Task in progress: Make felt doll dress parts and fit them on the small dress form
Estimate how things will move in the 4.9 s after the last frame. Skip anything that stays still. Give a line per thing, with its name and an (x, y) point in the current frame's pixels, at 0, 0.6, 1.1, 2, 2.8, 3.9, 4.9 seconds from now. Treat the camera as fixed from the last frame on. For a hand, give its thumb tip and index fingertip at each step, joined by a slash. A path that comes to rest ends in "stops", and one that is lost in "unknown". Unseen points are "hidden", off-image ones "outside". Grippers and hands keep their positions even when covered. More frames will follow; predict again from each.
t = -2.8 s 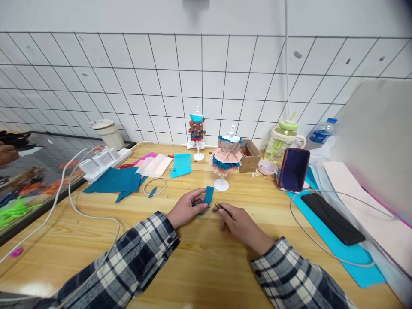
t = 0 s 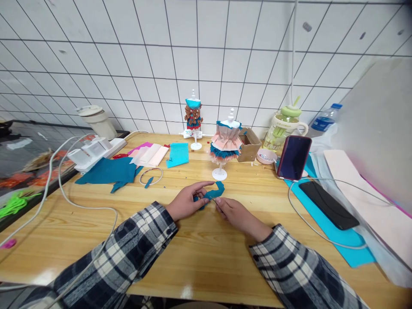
black thread snips: (216, 202) (216, 205) (217, 205) (216, 205) (216, 203) (233, 196) (231, 197)
teal felt strip: (215, 192) (216, 194) (216, 194) (214, 192) (214, 196) (217, 206) (221, 205)
teal felt offcut strip: hidden hidden hidden hidden hidden (197, 192) (182, 182)
left hand: (210, 200)/(214, 183) (211, 204)/(215, 183) (210, 204)/(215, 182) (208, 204)/(213, 182) (214, 207)/(218, 187) (200, 194)/(207, 181) (217, 216)/(217, 212)
right hand: (216, 197)/(222, 212) (216, 197)/(219, 214) (216, 198)/(219, 213) (216, 196)/(219, 213) (216, 198)/(219, 213) (229, 201)/(228, 194) (229, 199)/(228, 197)

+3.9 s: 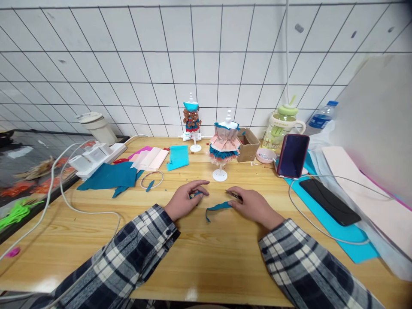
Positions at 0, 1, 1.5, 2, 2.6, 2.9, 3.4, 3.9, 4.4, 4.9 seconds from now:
black thread snips: (234, 196) (232, 197) (250, 188) stops
teal felt offcut strip: (198, 193) (183, 185) stops
left hand: (201, 195)/(208, 183) (219, 217)/(219, 212) (210, 205)/(211, 204) (208, 199)/(209, 200) (209, 204)/(209, 205) (209, 202)/(208, 202) (208, 203)/(206, 202) (208, 201)/(204, 198) (222, 231)/(220, 205) (224, 236)/(223, 207)
right hand: (230, 202)/(230, 194) (230, 199)/(229, 198) (221, 208)/(219, 196) (226, 203)/(223, 198) (223, 205)/(223, 207) (222, 203)/(224, 205) (221, 202)/(225, 205) (220, 202)/(225, 206) (221, 202)/(225, 207) (229, 208)/(229, 206)

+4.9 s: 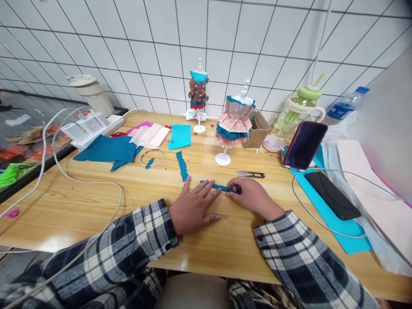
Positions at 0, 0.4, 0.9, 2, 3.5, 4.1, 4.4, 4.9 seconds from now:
thin white tape roll: (152, 157) (152, 157) (152, 157) (152, 157) (159, 153) (168, 145) (174, 139) (220, 183)
small teal felt scrap: (150, 163) (150, 163) (150, 163) (150, 163) hidden hidden (178, 159) hidden
left hand: (222, 218)/(223, 191) (222, 216)/(222, 191) (223, 217)/(224, 192) (220, 187)/(218, 186) (165, 154)/(166, 152) (152, 149)/(149, 146) (174, 154)/(173, 150) (213, 192)/(215, 188)
right hand: (229, 192)/(229, 190) (231, 188)/(230, 191) (237, 192)/(233, 192) (237, 189)/(234, 190) (230, 191)/(222, 182) (230, 189)/(223, 184) (236, 181)/(231, 167) (230, 185)/(223, 174)

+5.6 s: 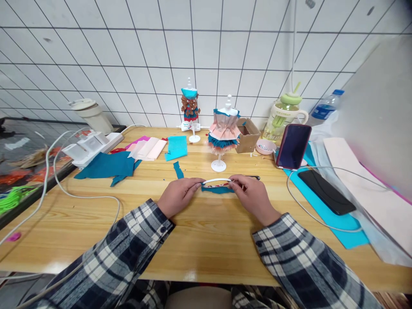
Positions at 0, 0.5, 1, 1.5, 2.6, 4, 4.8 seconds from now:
thin white tape roll: (217, 182) (217, 185) (230, 180) (216, 188) (210, 190) (206, 191) (204, 194)
small teal felt scrap: hidden (199, 184) (172, 163) hidden hidden hidden hidden
left hand: (199, 185)/(204, 180) (197, 182)/(197, 190) (174, 166)/(174, 159) (204, 189)/(201, 185) (213, 208)/(222, 198) (211, 207)/(215, 205) (206, 200)/(211, 199)
right hand: (231, 183)/(228, 183) (231, 183)/(231, 185) (242, 176)/(239, 178) (229, 184)/(228, 187) (226, 189)/(222, 181) (215, 200)/(215, 189) (216, 197)/(214, 193)

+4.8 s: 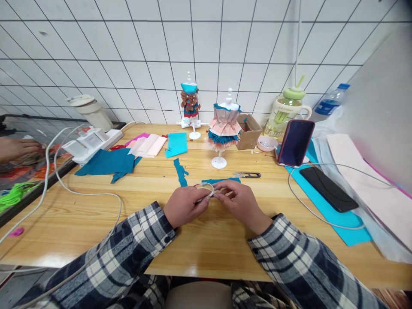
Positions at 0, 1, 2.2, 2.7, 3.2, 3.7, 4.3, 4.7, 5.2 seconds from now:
thin white tape roll: (203, 191) (173, 169) (165, 166) stops
short piece of white tape: hidden (227, 182) (221, 172) (223, 175) (223, 179) (217, 182) (217, 186) (217, 188) (215, 185)
left hand: (206, 197)/(211, 196) (179, 173)/(180, 172) (212, 176)/(220, 176) (212, 183)/(224, 179) (219, 191)/(226, 183) (214, 184)/(216, 186) (216, 186)/(217, 189) (214, 188)/(216, 193) (213, 185)/(218, 186)
right hand: (216, 194)/(214, 189) (230, 184)/(231, 186) (228, 183)/(225, 180) (227, 182)/(225, 180) (228, 183)/(225, 183) (222, 188)/(216, 185) (222, 188)/(218, 186) (222, 190)/(218, 188) (220, 188)/(217, 185)

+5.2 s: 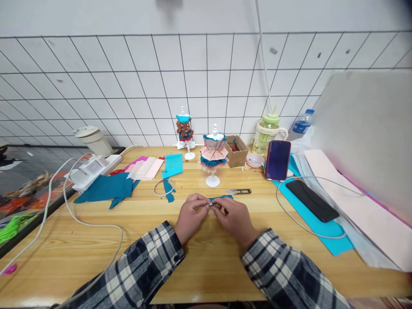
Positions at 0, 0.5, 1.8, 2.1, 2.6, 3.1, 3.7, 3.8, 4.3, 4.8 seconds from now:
teal felt strip: (220, 198) (220, 198) (220, 198) (220, 198) (220, 198) (208, 208) (215, 215) (214, 215) (213, 215) (195, 214)
short piece of white tape: (210, 204) (208, 203) (234, 142) (236, 145) hidden hidden hidden hidden hidden hidden
left hand: (208, 204)/(213, 205) (207, 206)/(209, 208) (203, 213)/(208, 213) (203, 213)/(208, 213) (201, 210)/(207, 211) (195, 210)/(199, 200) (203, 215)/(206, 208) (203, 215)/(207, 211) (203, 209)/(207, 211) (223, 215)/(224, 209)
right hand: (215, 207)/(212, 204) (213, 207)/(210, 206) (237, 143)/(235, 144) (239, 144)/(238, 147) (236, 159)/(231, 157) (202, 216)/(197, 204) (231, 197)/(225, 188) (219, 204)/(211, 197) (211, 207)/(209, 207) (238, 191)/(234, 193)

